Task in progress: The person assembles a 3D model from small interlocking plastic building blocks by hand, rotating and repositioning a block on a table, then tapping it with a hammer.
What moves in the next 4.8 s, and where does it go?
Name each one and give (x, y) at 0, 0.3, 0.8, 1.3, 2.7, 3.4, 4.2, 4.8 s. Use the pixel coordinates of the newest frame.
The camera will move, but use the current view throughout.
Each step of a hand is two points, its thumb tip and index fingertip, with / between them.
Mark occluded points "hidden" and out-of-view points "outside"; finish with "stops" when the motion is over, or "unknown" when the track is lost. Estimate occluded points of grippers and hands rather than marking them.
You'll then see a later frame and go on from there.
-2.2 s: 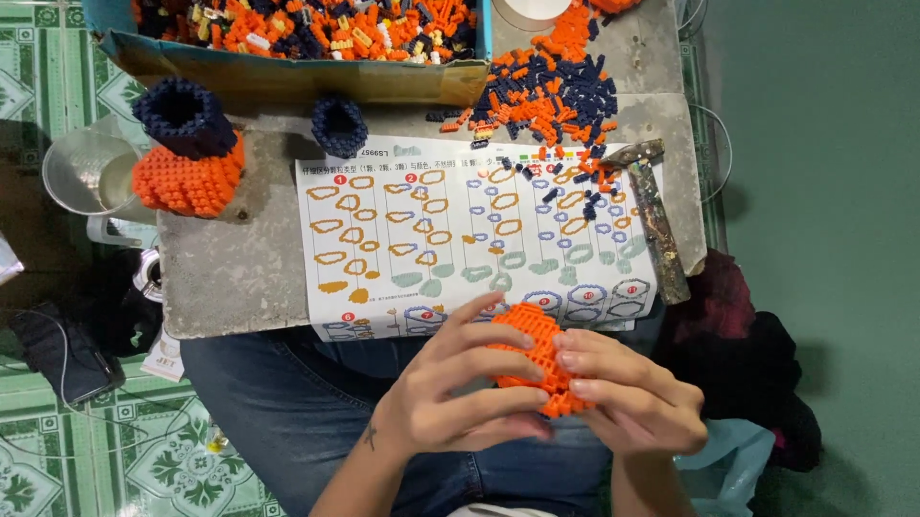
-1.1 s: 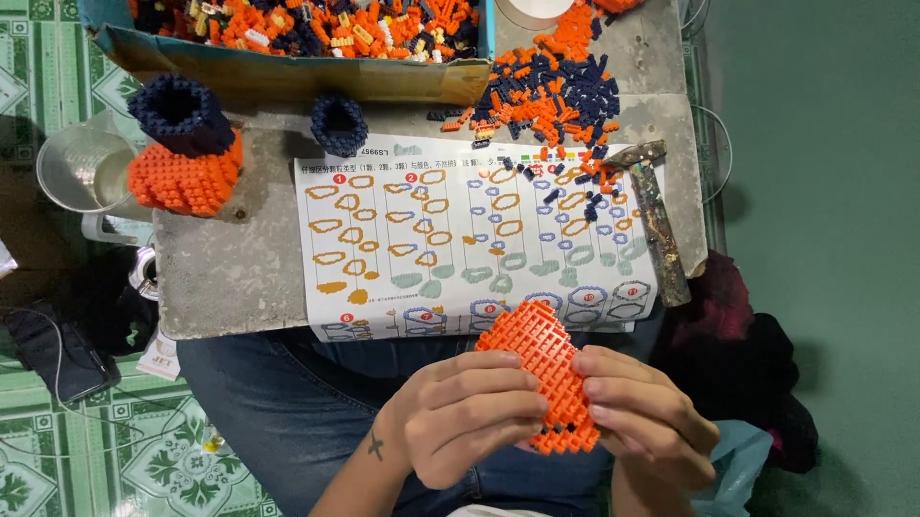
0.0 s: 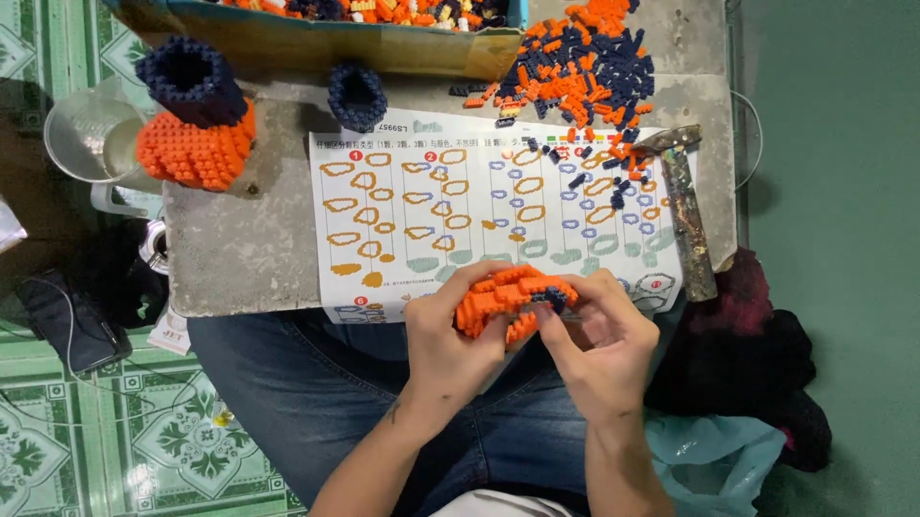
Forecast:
hollow orange block shell with navy patch: (512, 299) (512, 295) (510, 305) (514, 317) (589, 374) (575, 369) (566, 356) (551, 346)
left hand: (504, 320)/(506, 265) (516, 308)/(510, 255) (527, 323)/(529, 269) (528, 342)/(538, 292) (557, 404)/(573, 385) (561, 403)/(559, 366) (538, 375)/(549, 351) (549, 400)/(544, 350)
right hand: (539, 315)/(552, 279) (544, 300)/(558, 259) (543, 314)/(555, 278) (539, 323)/(557, 282) (608, 380)/(626, 360) (571, 409)/(601, 381) (565, 396)/(599, 360) (570, 392)/(596, 365)

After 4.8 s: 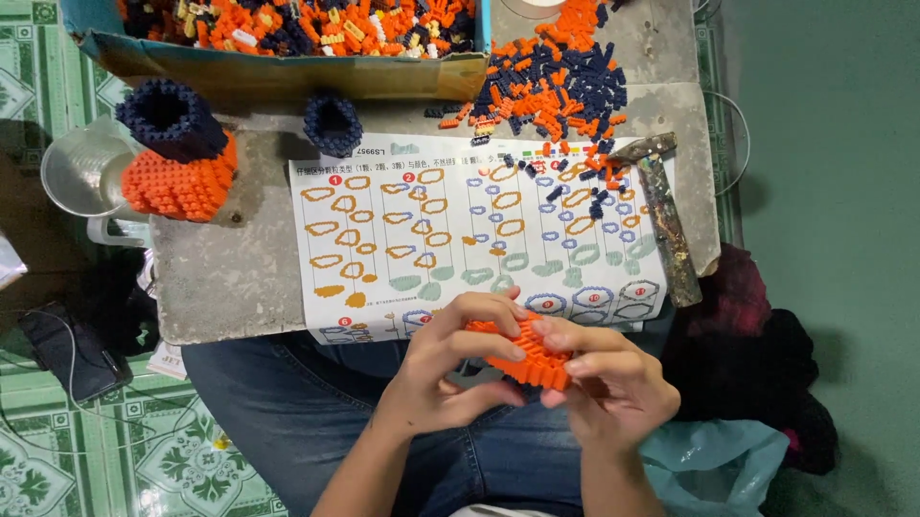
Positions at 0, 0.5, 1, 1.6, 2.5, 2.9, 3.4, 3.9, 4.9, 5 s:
hollow orange block shell with navy patch: (528, 352) (514, 354) (522, 355) (530, 358) (530, 366) (517, 358) (515, 358) (501, 357) (521, 367) (533, 355)
left hand: (528, 406)/(518, 356) (493, 370)/(486, 336) (514, 388)/(519, 365) (518, 386)/(508, 360) (508, 399)/(506, 363) (469, 355)/(482, 320) (517, 403)/(508, 348) (504, 395)/(502, 382) (520, 408)/(512, 352) (514, 392)/(514, 339)
right hand: (548, 397)/(574, 370) (523, 400)/(562, 357) (520, 383)/(540, 364) (520, 383)/(548, 349) (523, 399)/(556, 360) (527, 374)/(560, 330) (521, 372)/(539, 346) (518, 379)/(530, 368) (517, 388)/(539, 352) (531, 372)/(546, 326)

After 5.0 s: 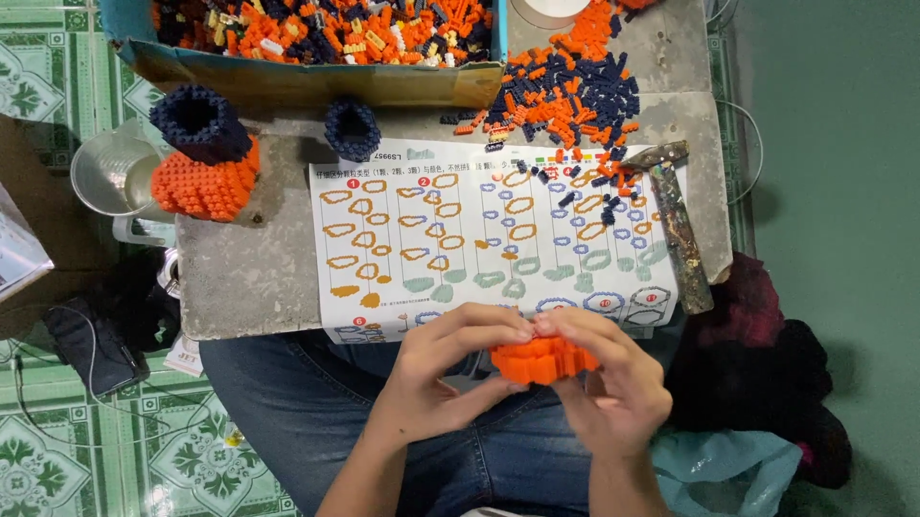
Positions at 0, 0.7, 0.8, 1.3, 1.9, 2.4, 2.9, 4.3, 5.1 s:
hollow orange block shell with navy patch: (542, 358) (524, 299) (521, 297) (518, 266) (553, 265) (477, 303) (334, 302) (317, 271) (317, 271)
left hand: (523, 394)/(524, 341) (536, 353)/(503, 269) (528, 350)/(499, 258) (437, 304)/(432, 262) (356, 270)/(352, 244) (437, 332)/(419, 264) (373, 333)/(308, 270) (460, 232)/(468, 203) (499, 158)/(502, 147)
right hand: (540, 374)/(556, 329) (521, 354)/(540, 256) (508, 351)/(537, 256) (518, 318)/(535, 232) (560, 310)/(554, 263) (501, 341)/(480, 311) (546, 312)/(537, 293) (577, 232)/(572, 213) (523, 138)/(527, 123)

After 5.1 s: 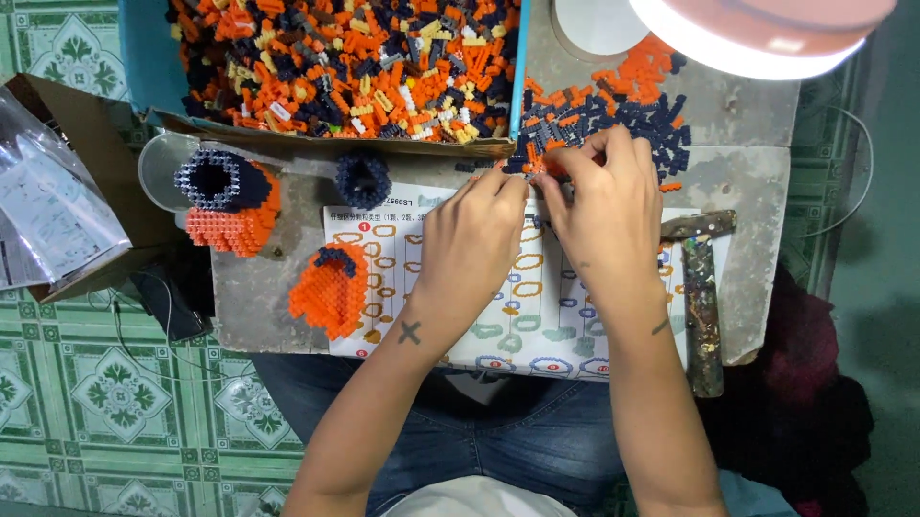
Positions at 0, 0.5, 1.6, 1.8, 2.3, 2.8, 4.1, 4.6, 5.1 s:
tiny orange block: hidden hidden (491, 313) (469, 324) (493, 321) (482, 329) (446, 329) stops
left hand: (513, 204)/(518, 193) (463, 324)/(471, 310) (438, 331)/(441, 317) (436, 334)/(440, 324) (431, 347)/(437, 335) (431, 353)/(437, 338) (426, 342)/(430, 326) stops
right hand: (547, 179)/(555, 161) (547, 161)/(554, 153) (500, 322)/(495, 306) (479, 333)/(474, 319) (491, 328)/(494, 313) (487, 338)/(485, 322) (457, 344)/(448, 334) (452, 349)/(444, 334) (455, 352)/(445, 337)

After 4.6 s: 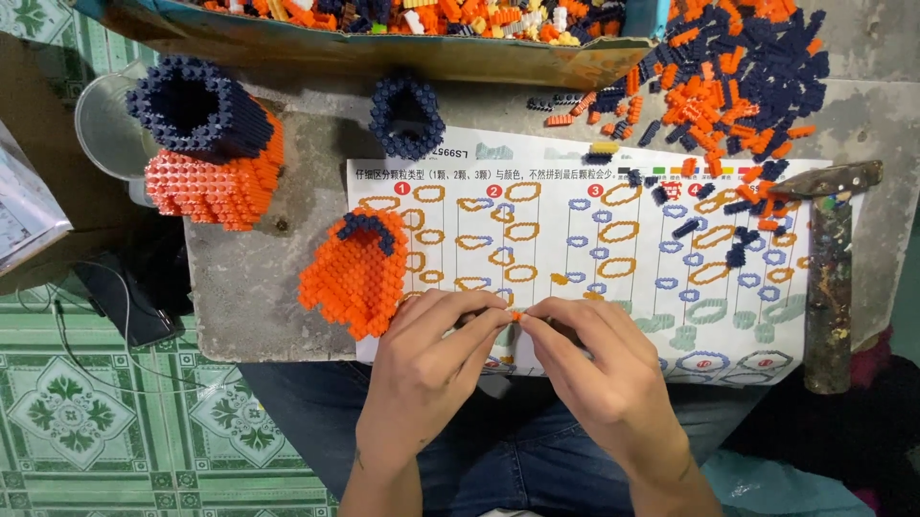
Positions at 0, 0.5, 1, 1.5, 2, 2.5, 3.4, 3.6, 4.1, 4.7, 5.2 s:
left hand: (496, 332)/(508, 310) (497, 331)/(505, 313) (514, 335)/(521, 315) (516, 342)/(524, 329) (518, 346)/(518, 333) (514, 340)/(517, 326) (511, 329)/(512, 314) stops
right hand: (534, 341)/(528, 321) (534, 344)/(526, 324) (641, 306)/(643, 279) (743, 160)/(745, 138) (645, 144)/(646, 127) (684, 247)/(684, 220) (547, 338)/(546, 323) (542, 342)/(544, 332) (539, 339)/(544, 329) (541, 342)/(543, 329) (529, 347)/(526, 328)

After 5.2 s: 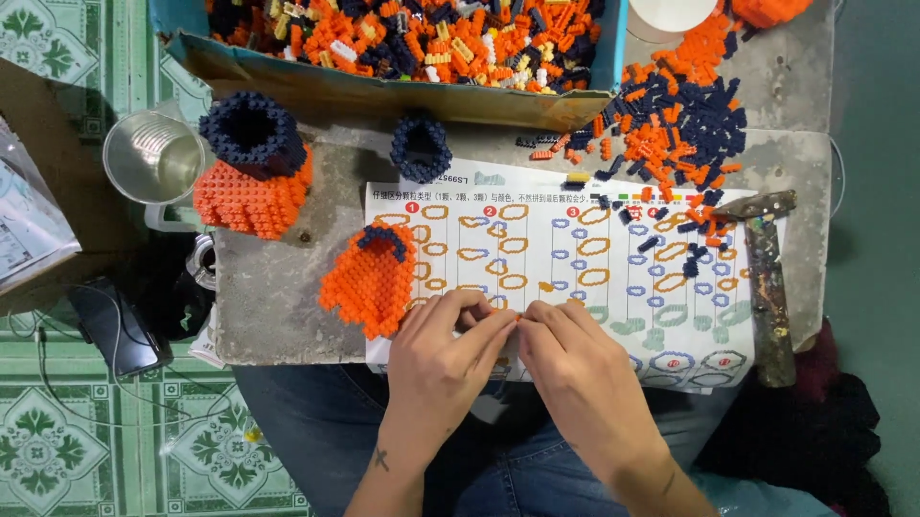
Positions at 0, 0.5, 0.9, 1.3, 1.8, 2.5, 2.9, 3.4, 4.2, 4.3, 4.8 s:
small orange block strip: (519, 321) (522, 321) (518, 320) (519, 318) (520, 313) (520, 314) (521, 314) (521, 313) (528, 307) (527, 304) (525, 298)
tiny orange block: (540, 155) (540, 155) (539, 159) (554, 300) (536, 311) (527, 312) (527, 313) (527, 312) hidden hidden hidden
right hand: (520, 344)/(518, 324) (560, 236)/(569, 204) (553, 163)/(558, 157) (563, 315)/(565, 298) (541, 325)/(543, 314) (539, 324)/(536, 314) (544, 331)/(535, 314) (544, 340)/(534, 313) (662, 205)/(658, 178) (639, 180)/(636, 160) (599, 187)/(601, 167)

